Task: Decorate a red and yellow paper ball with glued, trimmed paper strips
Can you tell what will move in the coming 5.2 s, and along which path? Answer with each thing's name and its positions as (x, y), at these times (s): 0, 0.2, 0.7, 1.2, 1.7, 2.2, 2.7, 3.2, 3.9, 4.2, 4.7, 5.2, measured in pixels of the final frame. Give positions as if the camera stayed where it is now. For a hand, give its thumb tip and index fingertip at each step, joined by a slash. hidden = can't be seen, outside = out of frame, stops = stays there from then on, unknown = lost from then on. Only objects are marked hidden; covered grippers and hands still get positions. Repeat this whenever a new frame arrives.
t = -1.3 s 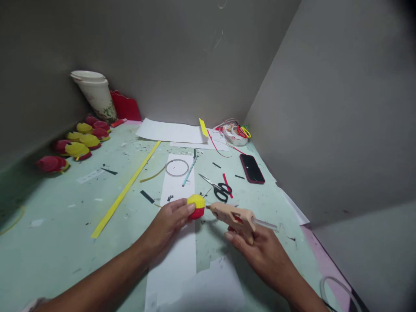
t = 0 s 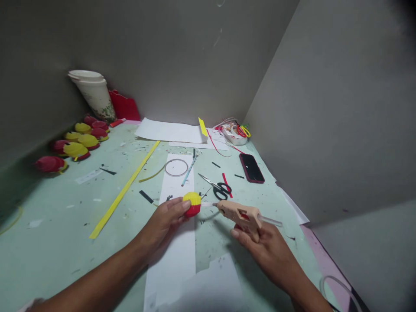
red and yellow paper ball: (192, 204) (191, 204) (191, 203) (188, 201) (185, 197) (184, 198) (184, 200) (186, 201) (188, 204) stops
peach hot glue gun: (243, 216) (243, 216) (245, 214) (270, 208) (275, 209) (274, 214) stops
white paper strip: (209, 205) (209, 205) (210, 204) (218, 200) (214, 194) (213, 194) (218, 196) (227, 200) (225, 209) (229, 211) stops
left hand: (192, 201)/(196, 206) (192, 201)/(196, 205) (191, 201)/(195, 205) (186, 197)/(191, 201) (182, 195)/(188, 196) (181, 196)/(187, 196) (183, 198)/(188, 198) (187, 200)/(193, 196) (188, 205)/(193, 199) (189, 205)/(192, 199) (190, 206)/(192, 202) (190, 207)/(192, 203)
right hand: (234, 230)/(228, 231) (236, 230)/(229, 231) (237, 228)/(233, 233) (263, 216)/(264, 234) (273, 209)/(276, 226) (237, 209)/(226, 217) (230, 192)/(224, 192) (231, 198)/(219, 198) (226, 207)/(211, 207) (224, 211)/(208, 211) (219, 215)/(205, 214) (217, 216)/(204, 213)

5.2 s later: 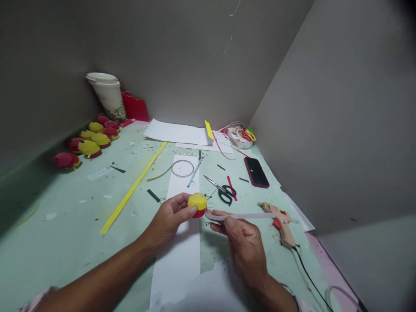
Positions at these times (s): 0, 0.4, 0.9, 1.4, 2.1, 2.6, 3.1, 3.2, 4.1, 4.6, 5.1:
white paper strip: (237, 216) (237, 216) (237, 216) (237, 215) (237, 212) (237, 209) (233, 208) (234, 208) (241, 210) stops
left hand: (198, 207)/(200, 203) (199, 207)/(201, 203) (199, 207)/(201, 203) (200, 207)/(200, 201) (203, 207)/(200, 201) (200, 203)/(201, 198) (201, 203)/(204, 201) (201, 204)/(205, 200) (200, 207)/(207, 202) stops
right hand: (225, 217)/(212, 213) (225, 217)/(212, 214) (224, 216)/(211, 213) (223, 215)/(209, 213) (225, 212)/(211, 210) (226, 208)/(213, 206) (232, 207)/(219, 205) (233, 207)/(219, 205) (229, 208)/(216, 206) (227, 210)/(215, 206) (226, 210)/(214, 207)

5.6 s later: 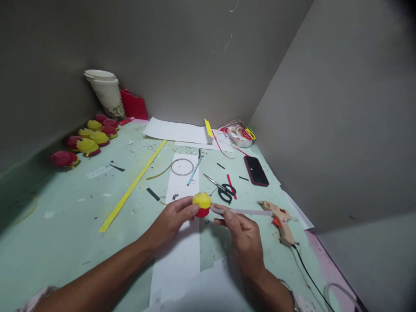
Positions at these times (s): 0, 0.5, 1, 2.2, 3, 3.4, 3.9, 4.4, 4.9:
red and yellow paper ball: (202, 205) (201, 205) (201, 204) (201, 204) (201, 205) (200, 205) (200, 205) (199, 205) (189, 199)
white paper strip: (239, 211) (238, 213) (239, 218) (236, 228) (236, 229) (233, 230) (231, 226) (236, 215) (222, 208)
left hand: (198, 205)/(206, 200) (199, 205)/(206, 200) (199, 205)/(205, 202) (202, 206)/(204, 205) (201, 206)/(203, 206) (202, 208)/(203, 206) (203, 207)/(202, 204) (202, 208)/(205, 205) (195, 198)/(194, 199)
right hand: (226, 210)/(213, 207) (222, 212)/(212, 207) (219, 216)/(212, 209) (215, 221)/(210, 210) (215, 221)/(209, 210) (214, 223)/(208, 211) (213, 223)/(207, 212) (217, 214)/(208, 209) (248, 210)/(243, 204)

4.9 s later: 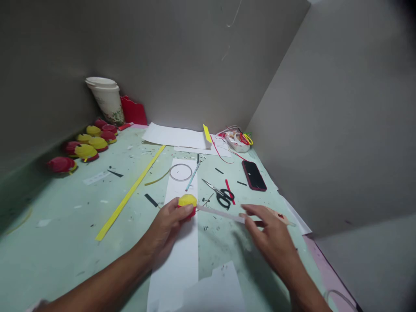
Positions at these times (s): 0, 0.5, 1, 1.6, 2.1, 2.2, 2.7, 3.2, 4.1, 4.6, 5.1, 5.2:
red and yellow paper ball: (188, 205) (187, 204) (191, 207) (193, 209) (195, 211) (196, 211) (196, 211) (195, 211) (193, 209) (189, 205) stops
peach hot glue gun: (280, 218) (278, 219) (284, 219) (239, 232) (236, 230) (236, 230) (236, 229) (237, 229) (276, 217) (285, 221) (286, 227) (286, 227)
white paper strip: (221, 214) (219, 207) (211, 206) (206, 216) (211, 223) (211, 223) (211, 223) (210, 222) (211, 212) (221, 206) stops
left hand: (194, 205)/(193, 206) (192, 202)/(192, 206) (197, 207)/(195, 211) (200, 209)/(196, 213) (203, 213)/(200, 214) (203, 213)/(199, 214) (204, 214)/(199, 215) (203, 213)/(199, 214) (199, 209)/(195, 215) (195, 203)/(194, 208) stops
right hand: (246, 216)/(242, 210) (277, 227)/(284, 240) (274, 239)/(274, 241) (233, 249)/(232, 256) (230, 247)/(233, 261) (230, 247)/(235, 265) (231, 246)/(235, 261) (232, 246)/(242, 266) (269, 231)/(265, 245) (286, 227)/(284, 238) (216, 213)/(208, 212) (218, 209)/(208, 213)

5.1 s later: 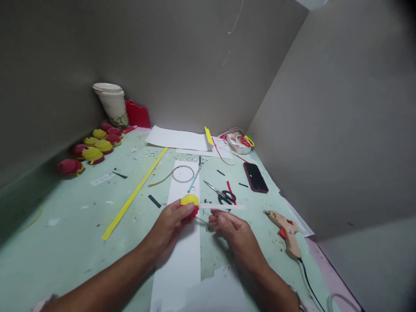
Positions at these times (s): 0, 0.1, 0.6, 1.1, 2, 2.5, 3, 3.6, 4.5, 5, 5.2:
red and yellow paper ball: (190, 205) (190, 206) (193, 208) (195, 210) (196, 212) (195, 211) (196, 209) (202, 207) (200, 215) stops
white paper strip: (221, 206) (221, 207) (227, 215) (228, 218) (229, 224) (225, 233) (222, 227) (229, 223) stops
left hand: (195, 203)/(194, 211) (195, 204)/(195, 210) (198, 207)/(198, 212) (200, 211)/(200, 211) (202, 215)/(198, 213) (202, 217)/(197, 210) (202, 213)/(195, 205) (202, 212)/(201, 202) (205, 224)/(206, 214) (204, 223)/(207, 211) (203, 224)/(207, 208)
right hand: (218, 214)/(209, 213) (220, 209)/(209, 214) (218, 212)/(209, 211) (217, 215)/(206, 216) (215, 224)/(205, 217) (212, 232)/(201, 218) (212, 226)/(204, 213) (218, 221)/(208, 212) (219, 225)/(208, 216) stops

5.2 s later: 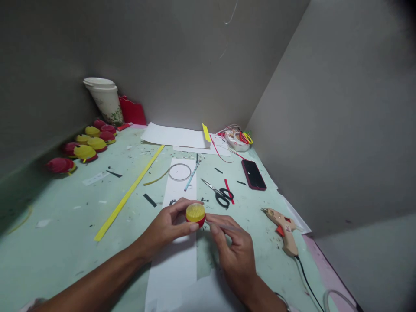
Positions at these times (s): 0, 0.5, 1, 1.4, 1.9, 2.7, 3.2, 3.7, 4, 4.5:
red and yellow paper ball: (196, 215) (193, 216) (179, 204) (177, 201) (176, 199) (175, 200) (176, 201) stops
white paper strip: (224, 226) (222, 224) (207, 195) (202, 190) (200, 184) (199, 184) (201, 186) (201, 187) (201, 186) hidden
black-handled scissors: (218, 193) (218, 193) (217, 194) (216, 192) (219, 224) (203, 228) (203, 229) (203, 230) (203, 230) (213, 226)
left hand: (199, 224)/(203, 207) (199, 226)/(201, 214) (184, 204)/(184, 202) (181, 199)/(180, 196) (177, 198)/(178, 195) (178, 198)/(177, 196) (181, 198)/(180, 199) (182, 199)/(182, 198) (182, 199)/(180, 200) (180, 201)/(185, 195)
right hand: (215, 226)/(203, 216) (212, 225)/(201, 217) (223, 203)/(217, 196) (227, 199)/(220, 197) (225, 236)/(215, 220) (210, 244)/(200, 224) (208, 243)/(199, 223) (209, 245)/(199, 224) (209, 245)/(200, 225) (217, 240)/(208, 219)

